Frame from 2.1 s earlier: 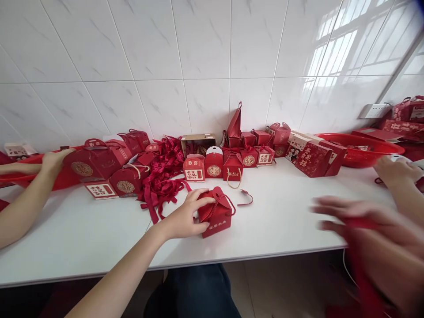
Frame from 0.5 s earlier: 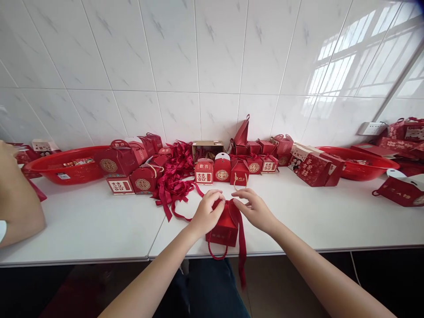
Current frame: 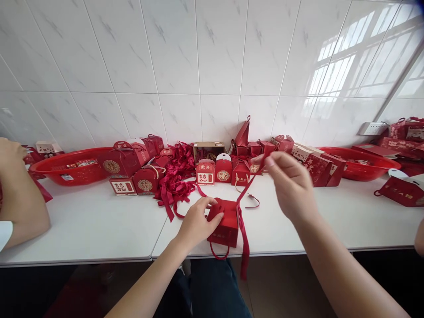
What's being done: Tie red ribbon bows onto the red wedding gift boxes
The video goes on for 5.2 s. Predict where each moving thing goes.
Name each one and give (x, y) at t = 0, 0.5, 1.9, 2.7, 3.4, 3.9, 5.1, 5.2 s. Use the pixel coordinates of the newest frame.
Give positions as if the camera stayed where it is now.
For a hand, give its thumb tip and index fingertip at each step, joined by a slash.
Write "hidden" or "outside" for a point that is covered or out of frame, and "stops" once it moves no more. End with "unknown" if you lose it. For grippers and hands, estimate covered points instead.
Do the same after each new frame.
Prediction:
dark red gift box with rope handle: (224, 223) (221, 228) (226, 227) (227, 232) (225, 231) (225, 231) (223, 239) (223, 240)
red satin ribbon: (241, 216) (242, 245) (247, 233) (243, 218) (224, 217) (224, 213) (237, 189) (237, 189)
left hand: (222, 211)/(218, 205) (205, 200)/(204, 202) (222, 210)/(214, 213) (214, 218)/(206, 232) (192, 221)/(192, 225) (191, 210)/(195, 210) (219, 143)/(223, 141) (219, 141)/(223, 139)
right hand: (264, 161)/(259, 167) (219, 200)/(221, 209) (238, 211)/(244, 224) (240, 205)/(251, 219) (254, 213)/(255, 227) (266, 207)/(262, 210) (247, 149)/(236, 149) (247, 149)/(236, 148)

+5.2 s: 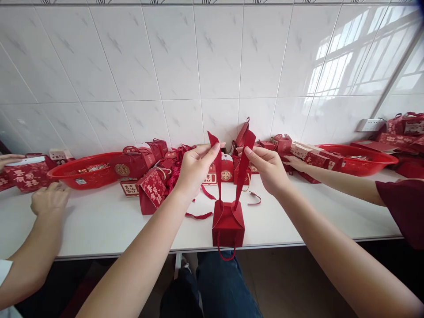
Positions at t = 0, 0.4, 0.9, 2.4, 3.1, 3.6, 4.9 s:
dark red gift box with rope handle: (228, 224) (230, 227) (231, 228) (230, 228) (227, 231) (225, 233) (231, 233)
red satin ribbon: (238, 184) (239, 181) (229, 176) (231, 215) (226, 220) stops
left hand: (221, 144)/(224, 141) (222, 141)/(226, 140) (240, 165)/(222, 137) (211, 212)/(208, 210) (209, 231)/(208, 235) (221, 216)/(227, 218) (227, 226)/(225, 221)
right hand: (245, 149)/(236, 149) (242, 145)/(236, 151) (238, 161)/(243, 173) (253, 205)/(251, 207) (250, 213)/(254, 224) (225, 218)/(231, 225) (232, 224)/(236, 225)

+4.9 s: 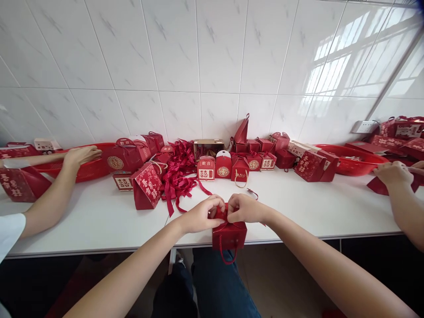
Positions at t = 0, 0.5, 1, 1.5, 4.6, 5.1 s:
dark red gift box with rope handle: (229, 230) (225, 226) (226, 226) (224, 229) (242, 151) (242, 151)
red satin ribbon: hidden hidden hidden hidden (272, 235) (270, 225)
left hand: (224, 222)/(223, 217) (215, 210)/(204, 215) (215, 210)/(201, 218) (212, 208)/(200, 213) (194, 212)/(193, 204) (216, 170)/(193, 160)
right hand: (230, 221)/(234, 221) (240, 209)/(244, 212) (246, 214)/(247, 218) (243, 218)/(236, 208) (256, 206)/(261, 211) (260, 206)/(261, 208)

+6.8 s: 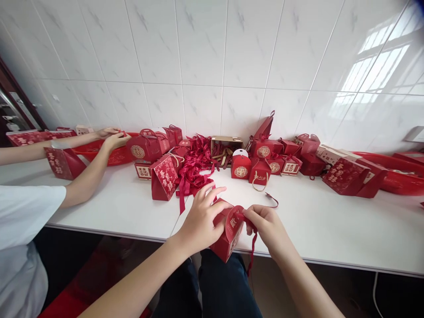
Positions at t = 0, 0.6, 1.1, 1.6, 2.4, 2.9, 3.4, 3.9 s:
red satin ribbon: (253, 240) (251, 248) (241, 228) (271, 236) (247, 243) (240, 233) (197, 211) (248, 232)
left hand: (226, 215)/(232, 210) (221, 208)/(227, 212) (222, 188)/(226, 184) (213, 206)/(212, 201) (210, 207)/(208, 203) (208, 203)/(209, 209) (179, 216)/(174, 220) (215, 205)/(211, 213)
right hand: (242, 209)/(248, 225) (238, 213)/(242, 227) (229, 193)/(227, 199) (278, 162)/(271, 178) (218, 202)/(218, 213) (216, 202)/(217, 213) (243, 199)/(242, 205) (245, 220)/(248, 234)

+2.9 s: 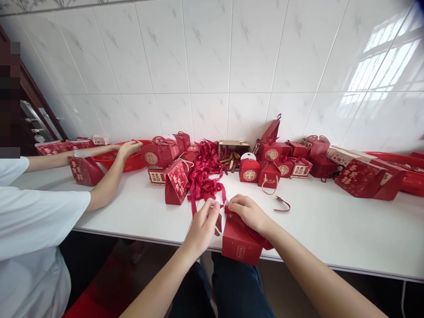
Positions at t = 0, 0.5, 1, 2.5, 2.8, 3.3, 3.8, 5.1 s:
light red gift box with gold lettering: (242, 238) (243, 234) (241, 235) (245, 233) (246, 234) (248, 236) (251, 243) (253, 244)
red satin ribbon: (255, 234) (211, 214) (264, 234) (256, 218) (245, 214) (260, 211) (265, 190) (267, 198)
left hand: (222, 205)/(223, 211) (193, 218)/(189, 222) (230, 207)/(225, 215) (222, 242)/(220, 230) (204, 217)/(204, 210) (195, 188)/(195, 187) (232, 156)/(233, 151) (253, 170)/(247, 184)
right hand: (229, 204)/(231, 215) (257, 200)/(255, 207) (259, 221)/(263, 236) (268, 238)/(258, 241) (284, 218)/(279, 218) (297, 198)/(296, 195) (274, 158)/(271, 164) (264, 168)/(255, 171)

